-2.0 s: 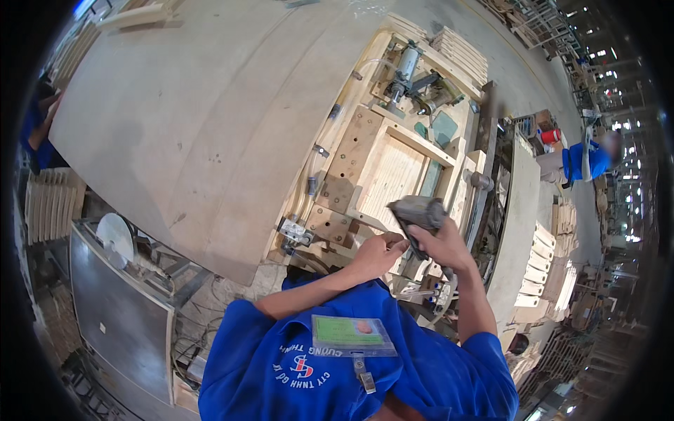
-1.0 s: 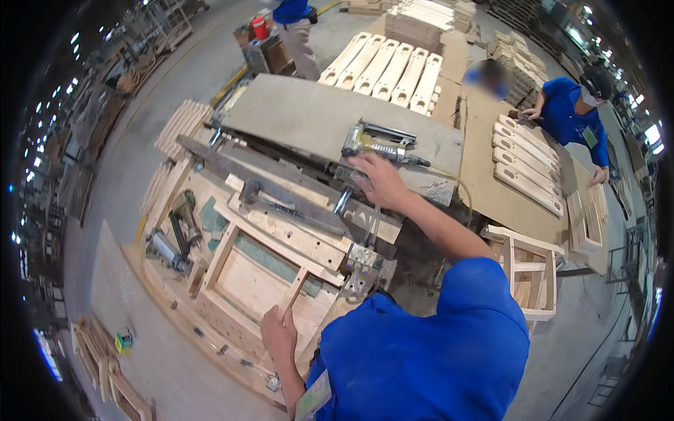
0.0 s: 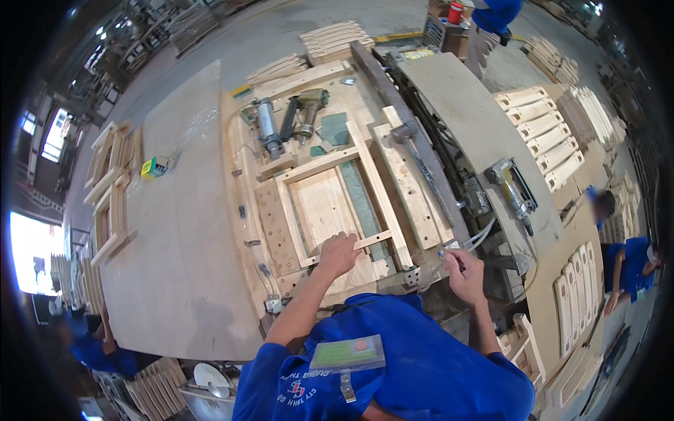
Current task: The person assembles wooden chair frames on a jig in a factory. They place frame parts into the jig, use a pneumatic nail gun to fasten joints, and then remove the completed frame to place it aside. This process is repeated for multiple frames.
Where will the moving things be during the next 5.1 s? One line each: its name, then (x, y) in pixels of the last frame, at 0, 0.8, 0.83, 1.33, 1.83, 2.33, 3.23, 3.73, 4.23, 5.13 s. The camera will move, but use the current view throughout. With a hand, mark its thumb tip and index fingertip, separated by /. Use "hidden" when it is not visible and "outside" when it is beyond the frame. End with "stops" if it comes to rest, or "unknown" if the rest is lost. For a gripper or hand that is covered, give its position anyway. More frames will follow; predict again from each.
wooden chair frame: (339, 205) (222, 255) (218, 260) (198, 283) (189, 291) hidden hidden hidden (127, 293) (127, 293)
wooden chair frame: (521, 347) (521, 347) (521, 347) (521, 347) (521, 347) (521, 347) (506, 375) (536, 371) (538, 254) (329, 206)
left hand: (359, 251)/(353, 241) (172, 279)/(183, 271) (170, 285)/(181, 278) (165, 301)/(171, 304) (221, 267)/(218, 274) (181, 241)/(169, 235) (337, 258)/(334, 245) (311, 241)/(312, 230) (353, 237)/(356, 221) (357, 252)/(348, 244)
right hand: (448, 255)/(446, 253) (428, 238)/(424, 236) (423, 238)/(419, 236) (390, 241)/(389, 237) (403, 269)/(402, 261) (404, 298)/(406, 290) (528, 353)/(531, 347) (561, 362)/(570, 354) (607, 262)/(626, 239) (372, 184)/(385, 171)

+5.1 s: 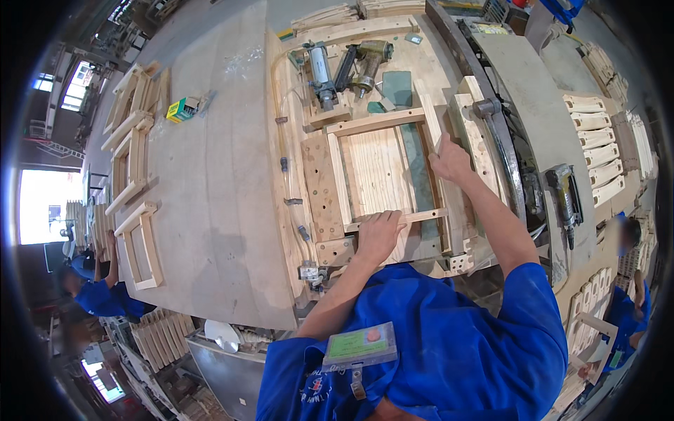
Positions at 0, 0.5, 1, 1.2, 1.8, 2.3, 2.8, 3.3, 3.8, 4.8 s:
dark mallet: (497, 135) (497, 135) (497, 135) (497, 135) (486, 138) (482, 138) (456, 234) (471, 175) (443, 101) (473, 127)
left hand: (406, 226)/(398, 215) (399, 229)/(392, 218) (348, 246)/(343, 232) (372, 226)/(369, 215) (402, 203)/(395, 199) stops
right hand: (431, 154)/(446, 142) (418, 187)/(425, 173) (404, 233)/(408, 220) (419, 234)/(423, 219) (500, 202)/(513, 187) (487, 161)/(481, 168) (458, 261)/(460, 266) (479, 225)/(475, 236) (446, 125)/(443, 147) (474, 152)/(481, 157)

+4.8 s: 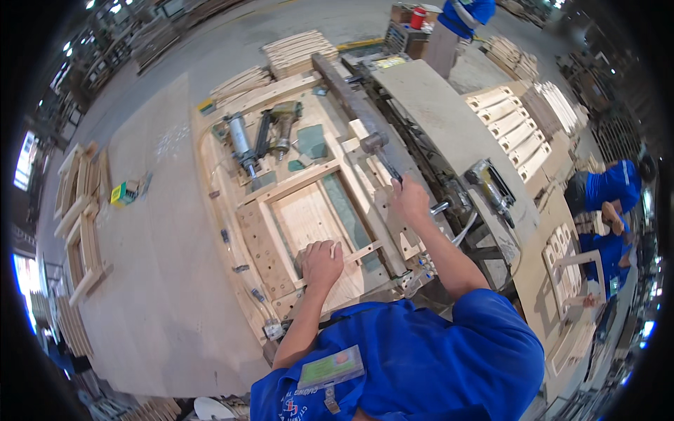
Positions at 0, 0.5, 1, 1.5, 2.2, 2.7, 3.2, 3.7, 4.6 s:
pneumatic nail gun with hose: (491, 187) (496, 190) (491, 191) (434, 259) (407, 256) (395, 207) (361, 163) (360, 161) (323, 170)
left hand: (339, 245)/(333, 243) (334, 246)/(331, 246) (336, 245)/(333, 244) (414, 273)/(413, 269) (405, 267)/(408, 271) (393, 227)/(390, 234) (366, 188)/(366, 195) (367, 188)/(367, 193) (344, 184)/(345, 187)
right hand: (391, 182)/(399, 184) (478, 187)/(487, 163) (484, 203)/(492, 193) (424, 259)/(424, 252) (396, 258)/(404, 249) (383, 209)/(387, 205) (348, 163)/(357, 161) (348, 164)/(359, 164) (327, 181)/(332, 169)

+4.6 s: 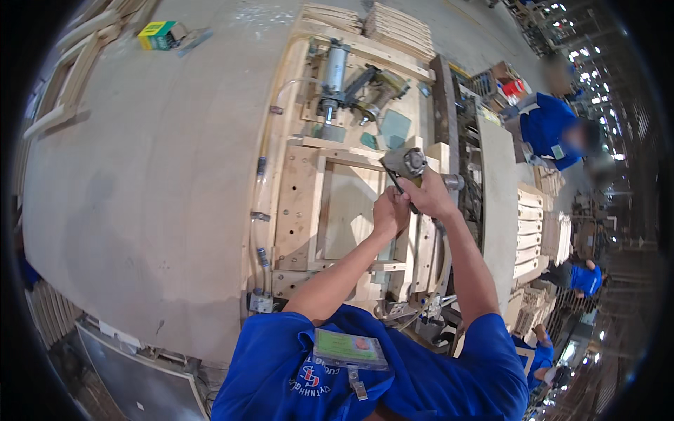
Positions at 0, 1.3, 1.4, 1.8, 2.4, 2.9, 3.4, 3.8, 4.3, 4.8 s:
pneumatic nail gun with hose: (405, 171) (341, 252) (337, 253) (337, 259) (485, 267) (503, 282) (504, 288) stops
wooden chair frame: (363, 210) (363, 210) (363, 210) (363, 210) (363, 210) (363, 210) (360, 209) (352, 208) (379, 210) (375, 179)
left hand: (405, 193)/(400, 194) (363, 261)/(373, 259) (362, 262)/(371, 262) (360, 260)/(368, 263) (267, 281)/(270, 279) (318, 286)/(309, 274) (359, 270)/(357, 253) (356, 264)/(356, 249) (377, 257)/(376, 243) (380, 290)/(373, 264)
right hand: (402, 183)/(407, 173) (349, 271)/(338, 250) (346, 272)/(335, 250) (344, 277)/(332, 252) (469, 276)/(482, 251) (493, 274)/(509, 260) (426, 309)/(419, 303) (426, 316)/(422, 308) (451, 309)/(447, 303) (440, 297)/(436, 291)

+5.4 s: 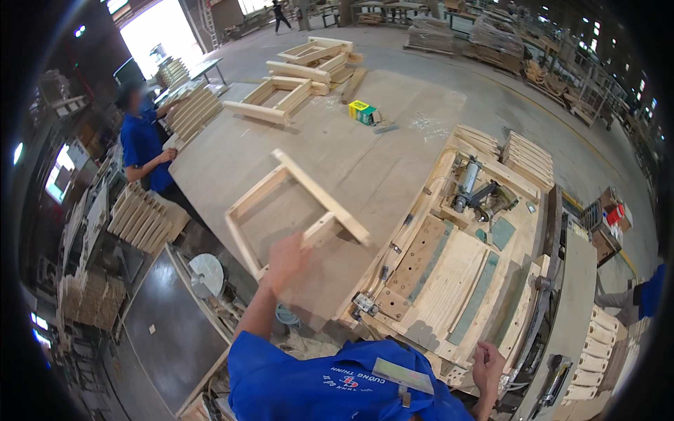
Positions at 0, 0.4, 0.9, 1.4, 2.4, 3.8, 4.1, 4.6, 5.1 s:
wooden chair frame: (286, 216) (251, 157) hidden hidden hidden (186, 292) stops
wooden chair frame: hidden hidden hidden hidden outside (474, 276) (473, 276) (485, 278) (476, 281)
left hand: (310, 247)/(300, 235) (260, 151)/(248, 143) (405, 199)/(408, 184) (480, 284)/(479, 282) (488, 341)/(494, 335) (432, 319)/(432, 312) (428, 320)/(430, 312) (412, 306)/(419, 296) (460, 312)/(459, 304)
right hand: (479, 350)/(480, 346) (459, 372)/(463, 368) outside outside unknown

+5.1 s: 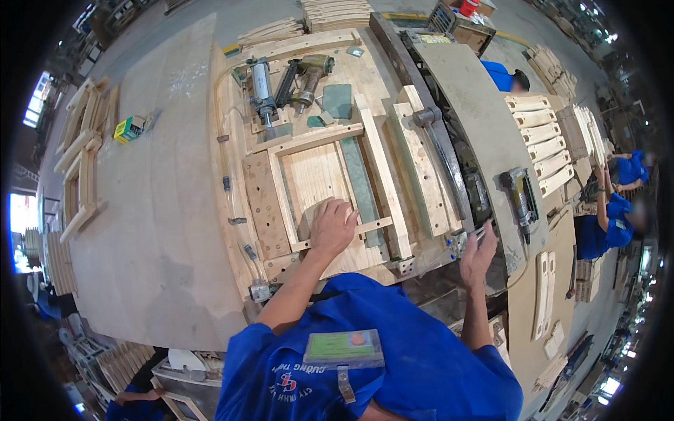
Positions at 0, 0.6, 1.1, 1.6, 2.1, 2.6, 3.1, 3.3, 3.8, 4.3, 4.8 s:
pneumatic nail gun with hose: (520, 197) (520, 197) (520, 197) (520, 197) (520, 197) (520, 197) (520, 197) (521, 197) (504, 225) (417, 240) (414, 237)
dark mallet: (438, 143) (414, 138) (599, 245) (484, 229) (457, 73) (411, 104) (412, 148) stops
left hand: (356, 213)/(348, 205) (355, 209)/(347, 204) (351, 213)/(344, 209) (353, 213)/(345, 208) (350, 212)/(342, 208) (351, 215)/(345, 208) (343, 217)/(337, 213) (347, 215)/(341, 212) (369, 240)/(367, 233) (408, 250)/(401, 260) (408, 248)/(401, 259)
right hand: (471, 235)/(488, 219) (417, 159)/(425, 151) (544, 261)/(519, 238) (442, 255)/(429, 261) (423, 125)/(417, 147) (409, 129)/(416, 135) (460, 179)/(467, 167) (510, 199)/(522, 183) (496, 218)/(494, 216) (407, 238)/(409, 232) (404, 239)/(415, 225)

